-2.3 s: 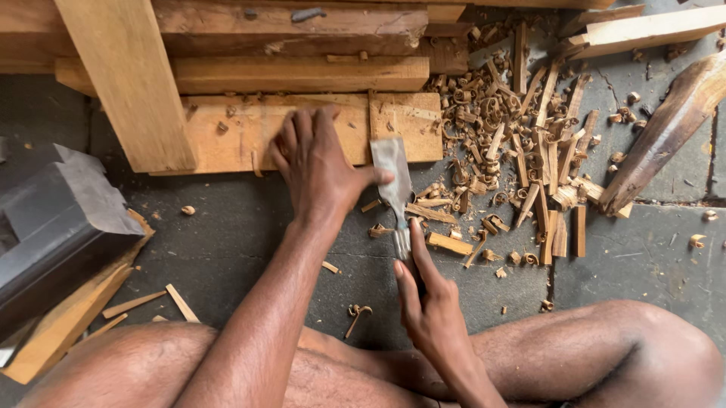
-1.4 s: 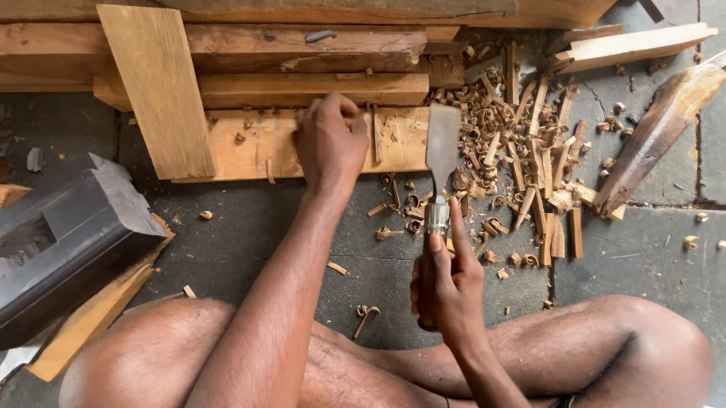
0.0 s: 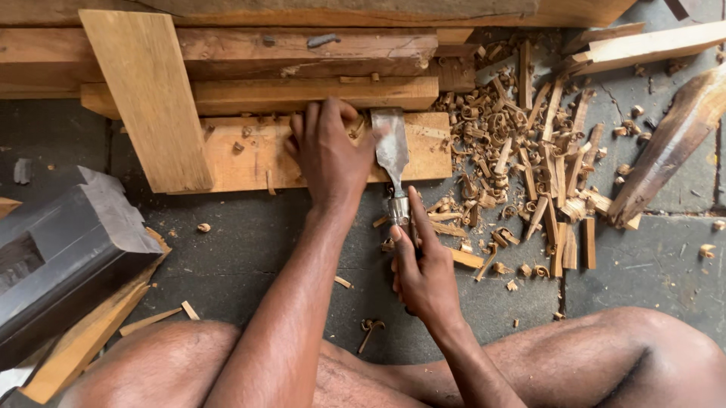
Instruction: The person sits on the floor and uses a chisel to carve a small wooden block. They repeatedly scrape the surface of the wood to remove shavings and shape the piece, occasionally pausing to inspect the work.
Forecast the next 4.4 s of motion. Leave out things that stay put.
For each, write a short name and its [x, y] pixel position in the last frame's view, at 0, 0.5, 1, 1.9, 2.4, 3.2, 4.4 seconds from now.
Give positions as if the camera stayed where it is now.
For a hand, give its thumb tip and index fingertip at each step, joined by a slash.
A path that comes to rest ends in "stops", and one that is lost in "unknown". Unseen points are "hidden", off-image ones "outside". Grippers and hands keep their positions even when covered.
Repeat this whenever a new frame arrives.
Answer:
wide chisel with wooden handle: [397, 202] [459, 234] [396, 228] [396, 227] [395, 204] [445, 231] [399, 230]
thin wooden peg: hidden [392, 131] [365, 121] [375, 116] [375, 116] [405, 122] [379, 122]
left hand: [386, 134]/[349, 126] [376, 145]/[377, 132] [365, 115]/[355, 129] [390, 162]/[346, 111] [401, 148]/[342, 115] [407, 140]/[394, 109] [380, 126]/[365, 133]
right hand: [395, 234]/[415, 191] [450, 267]/[472, 222] [389, 263]/[412, 214] [397, 261]/[414, 217] [393, 237]/[411, 196] [443, 252]/[456, 212] [398, 263]/[416, 218]

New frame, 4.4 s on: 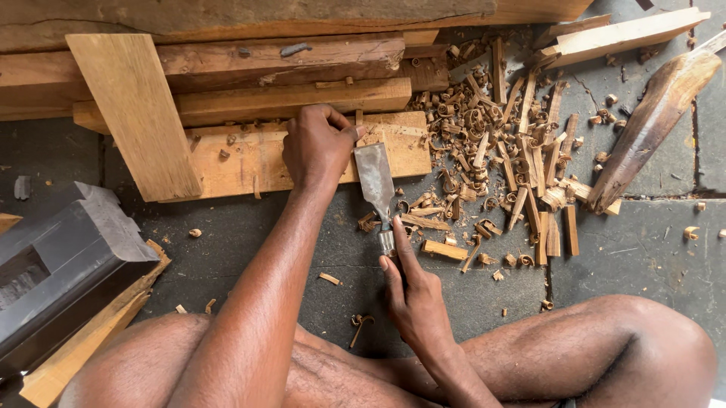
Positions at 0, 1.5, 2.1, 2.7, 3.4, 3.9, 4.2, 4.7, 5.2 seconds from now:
wide chisel with wooden handle: [385, 230] [414, 243] [391, 226] [387, 229] [384, 223] [383, 205] [375, 193] [413, 236] [389, 231]
left hand: [362, 130]/[348, 137] [365, 135]/[347, 119] [352, 128]/[349, 132] [360, 123]/[348, 132] [384, 175]/[315, 122] [386, 157]/[324, 130] [362, 124]/[319, 116] [358, 131]/[352, 128] [351, 125]/[340, 126]
right hand: [384, 262]/[400, 218] [410, 266]/[424, 226] [389, 259]/[403, 214] [387, 260]/[400, 213] [385, 250]/[395, 208] [383, 233]/[393, 193] [369, 214]/[385, 176] [411, 263]/[425, 222] [390, 260]/[400, 217]

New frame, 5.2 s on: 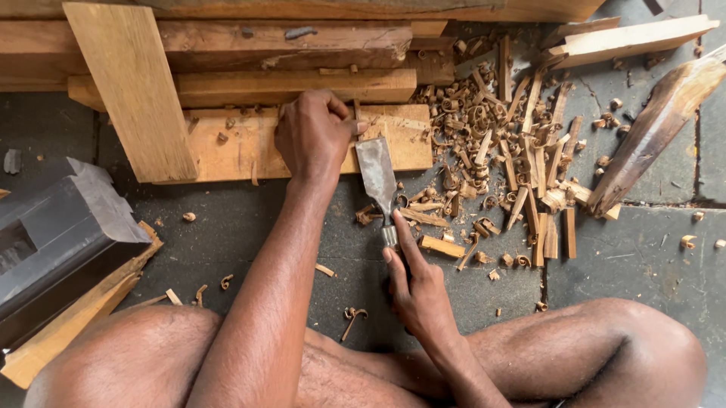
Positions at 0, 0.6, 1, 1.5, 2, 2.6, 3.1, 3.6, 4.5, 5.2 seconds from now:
wide chisel with wooden handle: [388, 226] [380, 208] [380, 212] [377, 216] [400, 196] [406, 242] [430, 244] stops
thin wooden peg: [357, 118] [356, 117] [356, 117] [356, 117] [356, 117] [367, 146] [250, 280] [248, 286] [246, 298] [246, 298]
small square wooden stick: [532, 213] [532, 213] [532, 213] [532, 213] [532, 213] [532, 213] [532, 213] [530, 200] [479, 216] [464, 206]
left hand: [355, 117]/[344, 118] [387, 161]/[332, 104] [382, 151]/[330, 113] [381, 173]/[325, 104] [344, 133]/[317, 105] [369, 145]/[366, 117] [269, 256]/[262, 251] [392, 182]/[383, 166] [484, 217]/[472, 200] [477, 204]/[454, 177]
right hand: [387, 255]/[399, 212] [388, 242]/[399, 203] [383, 232]/[394, 191] [381, 231]/[393, 191] [406, 202]/[419, 167] [390, 271]/[417, 215] [421, 268]/[424, 222] [525, 219]/[536, 210] [485, 233]/[468, 224] [466, 241]/[448, 225]

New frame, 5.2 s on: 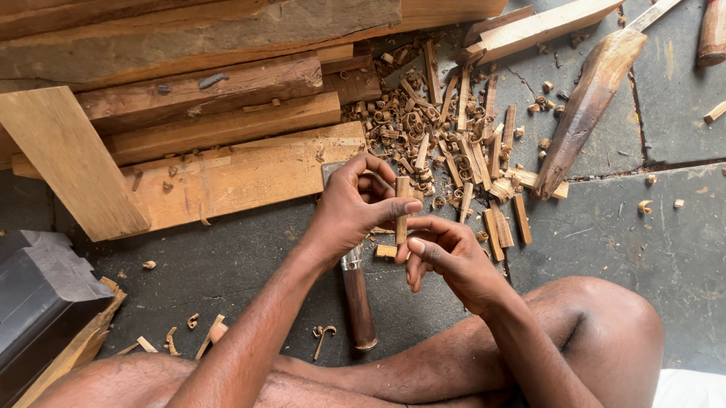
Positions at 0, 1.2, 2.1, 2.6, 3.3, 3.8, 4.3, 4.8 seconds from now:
wide chisel with wooden handle: [351, 258] [361, 247] [320, 263] [320, 256] [314, 213] [327, 255] [316, 260] [311, 248]
small square wooden stick: [402, 210] [296, 143] [288, 147] [291, 147] [291, 147] [293, 148] [298, 147] [309, 138]
left hand: [414, 205]/[392, 182] [299, 145]/[289, 132] [300, 148]/[288, 142] [336, 201]/[252, 132] [293, 135]/[241, 140] [308, 143]/[288, 149] [311, 143]/[292, 148] [343, 200]/[265, 134]
right hand: [414, 242]/[399, 229] [373, 299]/[385, 250] [334, 290]/[352, 242] [337, 284]/[360, 237] [333, 240]/[355, 193] [345, 289]/[365, 235] [338, 292]/[355, 243] [339, 276]/[357, 230]

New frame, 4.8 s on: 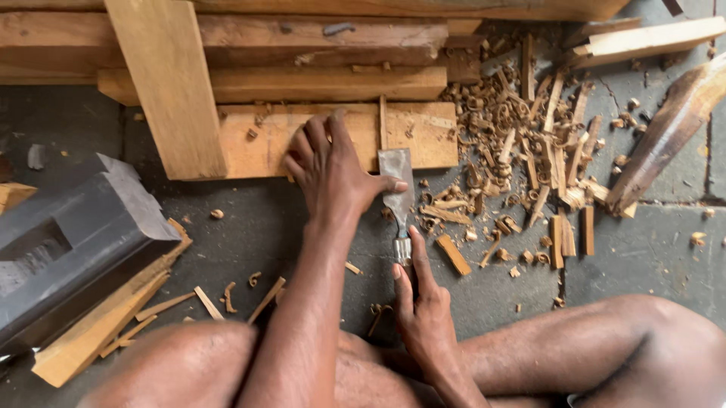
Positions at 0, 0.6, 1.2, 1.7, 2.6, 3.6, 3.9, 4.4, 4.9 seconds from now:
wide chisel with wooden handle: [402, 238] [388, 205] [425, 244] [424, 235] [423, 234] [430, 234] stops
small square wooden stick: [383, 122] [376, 124] [368, 125] [375, 141] [374, 138] [374, 148] [383, 143] [367, 152] [334, 122]
left hand: [405, 192]/[338, 111] [384, 135]/[328, 112] [388, 136]/[361, 124] [382, 149]/[368, 132] [373, 143]/[362, 134] [376, 192]/[350, 168] [373, 171]/[362, 157] [374, 171]/[349, 174] [332, 132]/[326, 132]
right hand: [396, 268]/[420, 225] [384, 223]/[406, 183] [420, 270]/[436, 227] [421, 263]/[435, 219] [419, 261]/[433, 219] [426, 261]/[442, 219] stops

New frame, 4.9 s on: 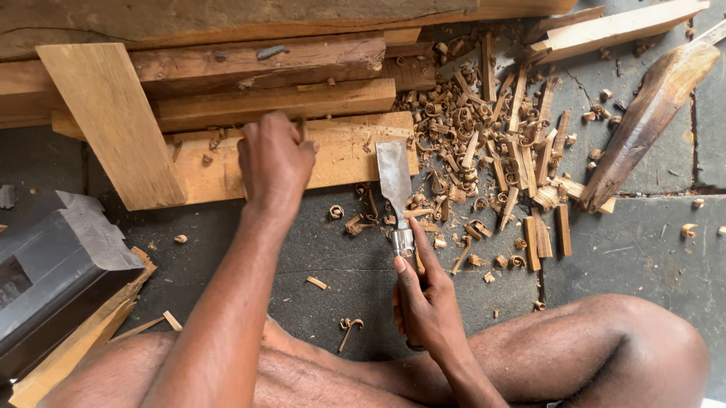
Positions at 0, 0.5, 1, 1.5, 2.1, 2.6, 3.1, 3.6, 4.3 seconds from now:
wide chisel with wooden handle: [403, 236] [411, 234] [387, 244] [372, 247] [364, 200] [413, 219] [373, 250] [370, 248] [352, 197]
small square wooden stick: [303, 131] [339, 132] [337, 141] [336, 136] [339, 138] [342, 140] [339, 137] [340, 133] hidden
left hand: [302, 141]/[296, 142] [345, 136]/[339, 138] [344, 136]/[328, 134] [345, 133]/[329, 132] [361, 152]/[287, 128] [341, 122]/[307, 121] [341, 137]/[321, 140] [363, 166]/[318, 122] [362, 143]/[306, 120]
right hand: [397, 261]/[415, 219] [406, 260]/[424, 215] [382, 274]/[399, 225] [372, 279]/[388, 232] [361, 238]/[379, 194] [403, 244]/[425, 200] [370, 284]/[381, 233] [369, 280]/[380, 230] [343, 214]/[356, 169]

